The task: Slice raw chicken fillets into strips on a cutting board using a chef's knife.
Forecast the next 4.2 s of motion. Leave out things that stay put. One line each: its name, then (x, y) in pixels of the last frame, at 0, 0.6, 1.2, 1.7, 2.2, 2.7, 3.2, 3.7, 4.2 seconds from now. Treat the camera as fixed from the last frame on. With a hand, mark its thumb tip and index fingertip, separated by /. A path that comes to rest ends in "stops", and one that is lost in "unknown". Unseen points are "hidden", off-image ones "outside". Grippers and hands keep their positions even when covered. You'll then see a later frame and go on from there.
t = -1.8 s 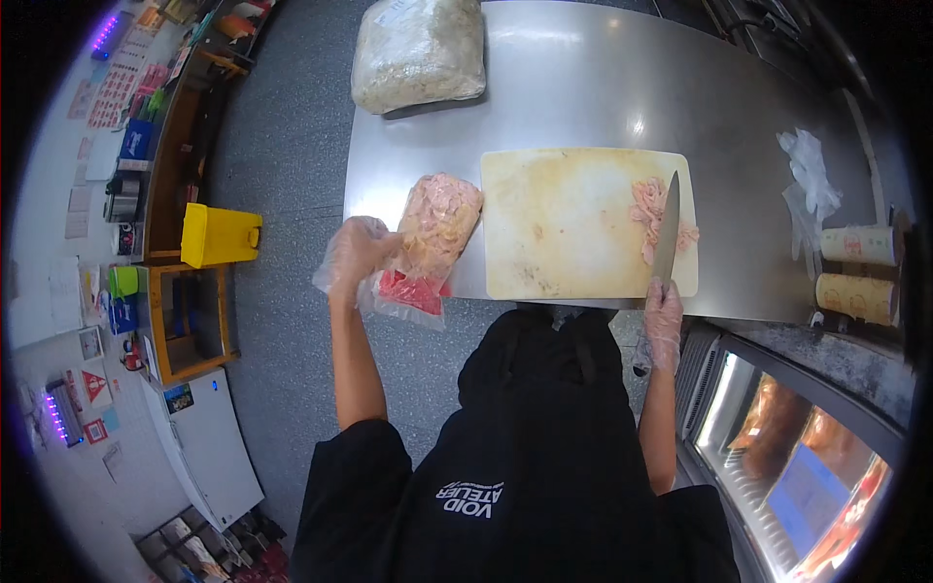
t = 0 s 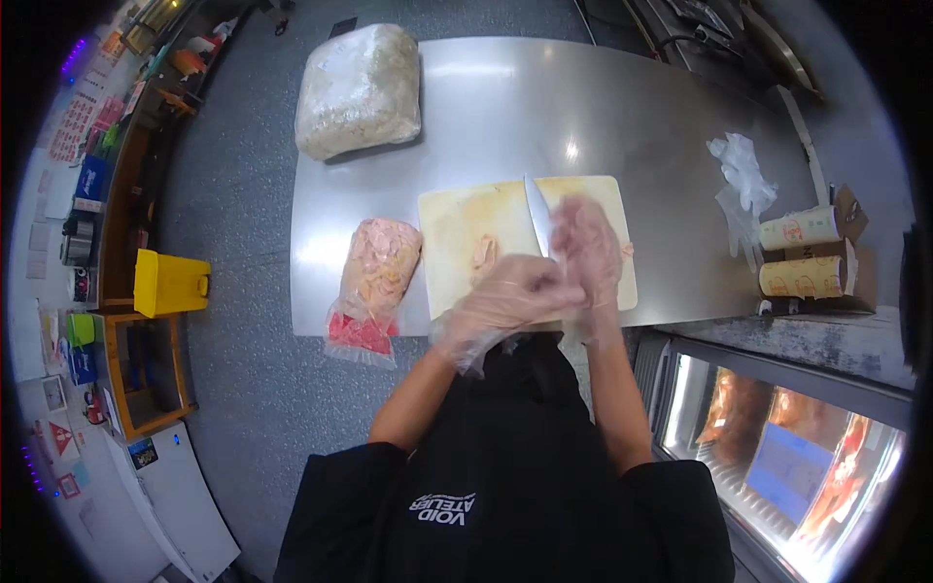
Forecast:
chef's knife: (541, 223) (554, 249) (548, 252) (547, 264) (532, 261) (558, 273) (553, 259) (555, 267) (552, 259)
long raw chicken piece: (487, 251) (486, 259) (470, 251) (445, 231) (444, 212) (530, 275) stops
left hand: (563, 280)/(549, 286) (497, 246)/(495, 257) (464, 240)/(459, 247) (434, 217)/(439, 224) (455, 219)/(455, 206) (516, 301)/(519, 285) (524, 300)/(521, 292) (530, 298)/(532, 288) (528, 301)/(529, 295)
right hand: (580, 221)/(564, 212) (570, 285)/(573, 282) (557, 300)/(571, 277) (554, 306)/(564, 290) (546, 309)/(553, 292) (576, 318)/(578, 313) (565, 306)/(570, 306) (568, 310)/(575, 311) (561, 307)/(566, 299)

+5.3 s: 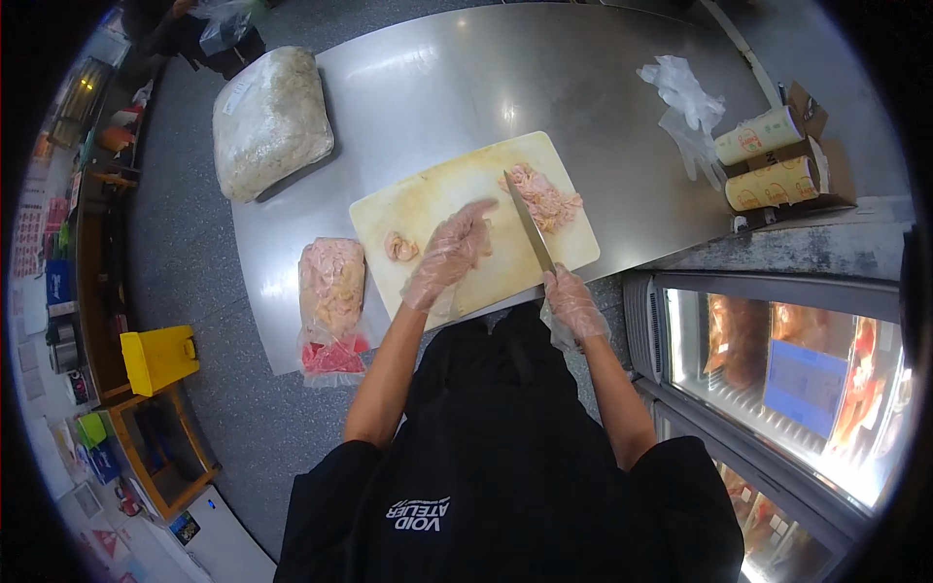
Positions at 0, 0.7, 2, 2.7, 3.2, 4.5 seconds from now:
chef's knife: (532, 230) (536, 215) (502, 249) (461, 164) (497, 247) (531, 245)
long raw chicken piece: (480, 242) (471, 246) (488, 260) (479, 261) (465, 241) (481, 244)
left hand: (489, 219)/(497, 210) (471, 242)/(465, 238) (482, 274)/(480, 273) (487, 271)/(483, 265) (476, 255)/(475, 244) (478, 269)/(477, 254)
right hand: (549, 267)/(555, 269) (551, 259)/(558, 263) (521, 294)/(529, 292) (479, 201)/(485, 198) (532, 286)/(534, 280) (545, 283)/(548, 280)

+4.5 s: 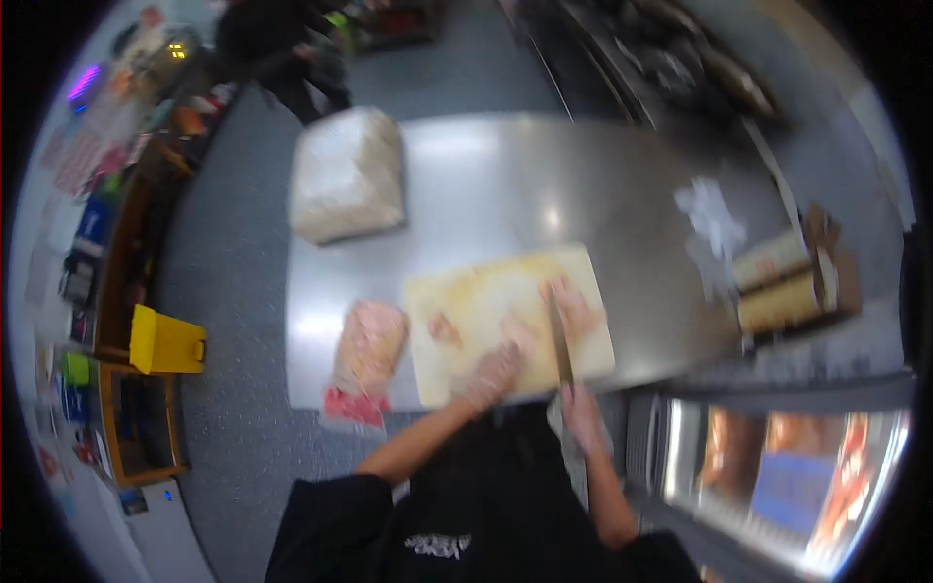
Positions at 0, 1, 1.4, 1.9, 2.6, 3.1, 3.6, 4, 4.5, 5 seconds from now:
chef's knife: (561, 345) (549, 336) (549, 331) (549, 335) (539, 337) (543, 331) (539, 330) (536, 328) (535, 326) (547, 322)
long raw chicken piece: (518, 335) (524, 335) (527, 327) (529, 330) (516, 337) (523, 331) (522, 336) (520, 348) (512, 353) (529, 319)
left hand: (509, 357)/(512, 343) (512, 361)/(512, 351) (526, 358)/(524, 352) (530, 352)/(527, 354) (492, 350)/(491, 351) (517, 346)/(517, 338) (517, 359)/(517, 360) (504, 364)/(503, 362) (497, 351)/(500, 353) (519, 310)/(520, 309)
right hand: (567, 382)/(569, 380) (552, 373)/(560, 372) (554, 372)/(562, 368) (553, 373)/(563, 371) (549, 376)/(556, 376) (549, 367)/(557, 367) (549, 371)/(556, 373) (547, 368)/(554, 371) (547, 369)/(553, 372) (558, 362)/(562, 366)

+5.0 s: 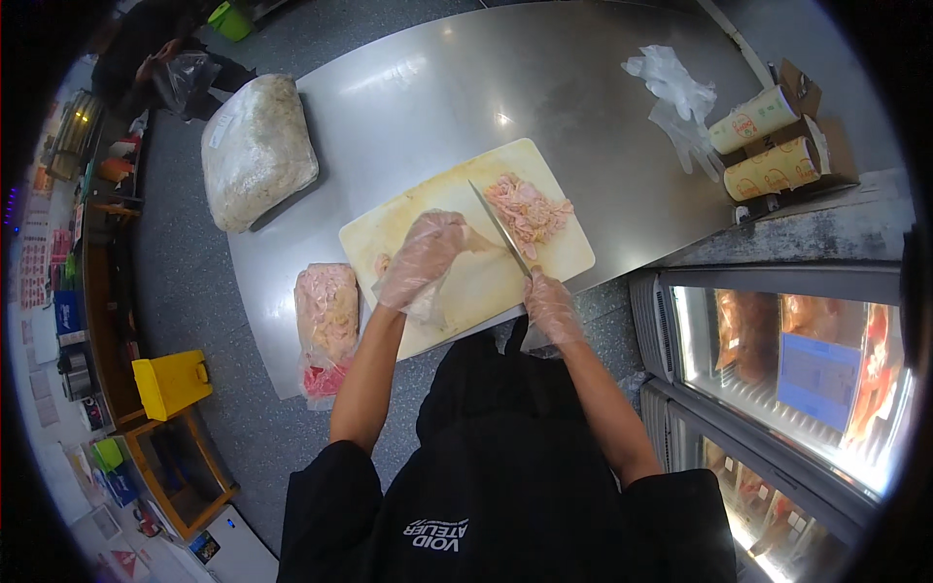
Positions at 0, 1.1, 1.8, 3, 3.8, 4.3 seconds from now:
chef's knife: (504, 235) (522, 252) (522, 243) (508, 233) (485, 256) (478, 247)
long raw chicken piece: (475, 240) (493, 269) (479, 250) (481, 266) (485, 279) (478, 272)
left hand: (460, 234)/(462, 232) (487, 300)/(486, 293) (490, 268)/(486, 258) (481, 294)/(493, 267) (488, 304)/(488, 300) (483, 293)/(483, 290)
right hand: (528, 275)/(535, 278) (534, 293)/(542, 292) (532, 287)/(537, 286) (529, 281)/(536, 278) (509, 292)/(517, 292) (507, 279)/(514, 272)

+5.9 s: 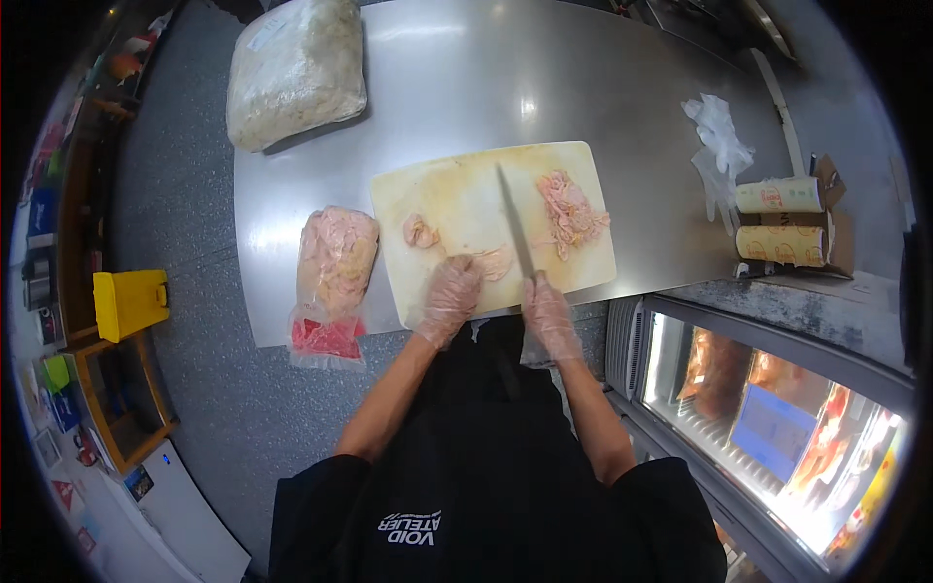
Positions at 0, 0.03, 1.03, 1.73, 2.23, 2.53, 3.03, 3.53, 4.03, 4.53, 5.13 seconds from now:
chef's knife: (516, 227) (507, 234) (443, 167) (526, 250) (534, 246) (536, 244) (553, 233) (558, 231) (524, 240) (499, 242) (512, 229)
long raw chicken piece: (491, 264) (489, 266) (464, 267) (490, 250) (491, 250) (497, 241) (517, 228) (512, 231) (469, 252) (477, 247) (499, 254)
left hand: (472, 277)/(470, 268) (475, 281)/(474, 273) (467, 279)/(468, 271) (484, 265)/(484, 257) (473, 249)/(468, 251) (474, 256)/(472, 253) (479, 231)/(477, 228) (492, 231)/(489, 232) (445, 254)/(439, 256) (468, 252)/(466, 251) (493, 267)/(494, 260)
right hand: (529, 280)/(537, 279) (521, 283)/(530, 280) (458, 197)/(466, 197) (544, 291)/(550, 289) (546, 290)/(550, 292) (544, 286)/(549, 287) (558, 272)/(564, 274) (560, 273)/(567, 272) (533, 283)/(538, 284) (516, 285)/(522, 282) (528, 272)/(535, 270)

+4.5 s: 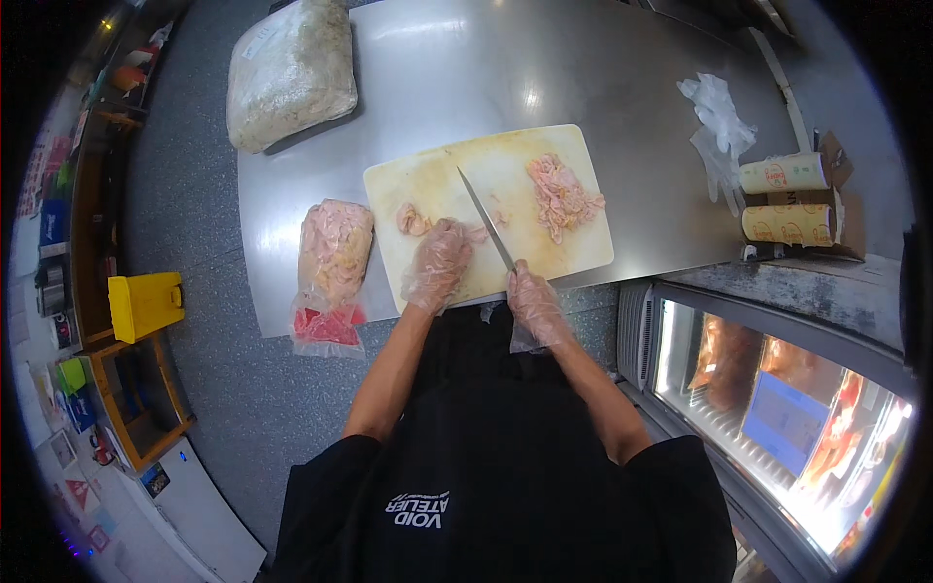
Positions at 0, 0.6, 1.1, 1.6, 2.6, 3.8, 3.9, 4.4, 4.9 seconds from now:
chef's knife: (490, 226) (504, 213) (513, 213) (481, 147) (528, 212) (591, 188) (578, 179) (594, 171) (594, 171)
long raw chicken piece: (472, 233) (493, 239) (500, 244) (502, 253) (521, 239) hidden hidden hidden hidden
left hand: (463, 238)/(461, 238) (489, 252)/(489, 246) (488, 266)/(490, 258) (510, 271)/(504, 271) (516, 249)/(514, 246) (537, 156)/(532, 139) (525, 140)/(512, 119) (439, 144)/(419, 82) (376, 150)/(369, 105)
right hand: (511, 270)/(518, 266) (524, 257)/(532, 255) (532, 257)/(540, 256) (492, 167)/(502, 170) (553, 252)/(557, 254) (586, 237)/(595, 230) (587, 226)/(593, 216) (541, 250)/(546, 261) (513, 224)/(523, 228)

